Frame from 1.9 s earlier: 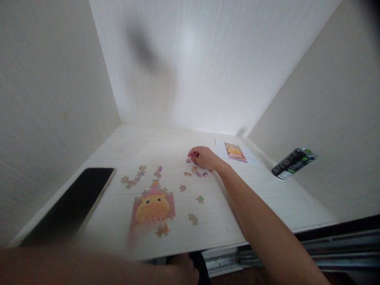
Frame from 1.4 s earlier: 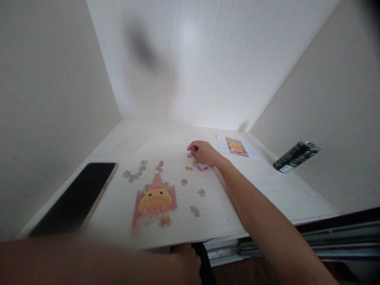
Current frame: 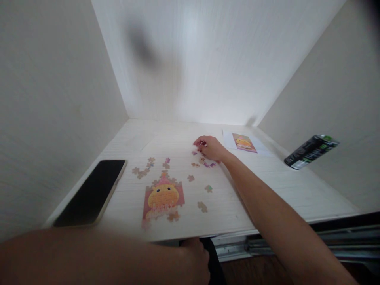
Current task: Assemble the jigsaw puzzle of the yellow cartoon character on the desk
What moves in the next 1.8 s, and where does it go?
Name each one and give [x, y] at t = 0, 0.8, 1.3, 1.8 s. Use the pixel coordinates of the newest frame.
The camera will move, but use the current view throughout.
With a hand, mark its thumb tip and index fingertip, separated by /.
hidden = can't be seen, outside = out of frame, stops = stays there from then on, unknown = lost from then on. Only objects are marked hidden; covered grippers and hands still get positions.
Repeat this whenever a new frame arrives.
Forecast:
right hand: [200, 147]/[195, 146] [205, 160]/[201, 157] [203, 159]/[202, 156] [198, 152]/[197, 152]

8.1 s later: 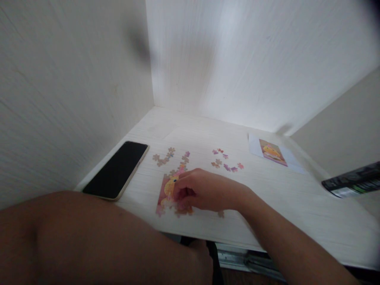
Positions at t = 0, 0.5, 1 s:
right hand: [182, 206]/[181, 205] [188, 171]/[184, 173] [217, 144]/[217, 143]

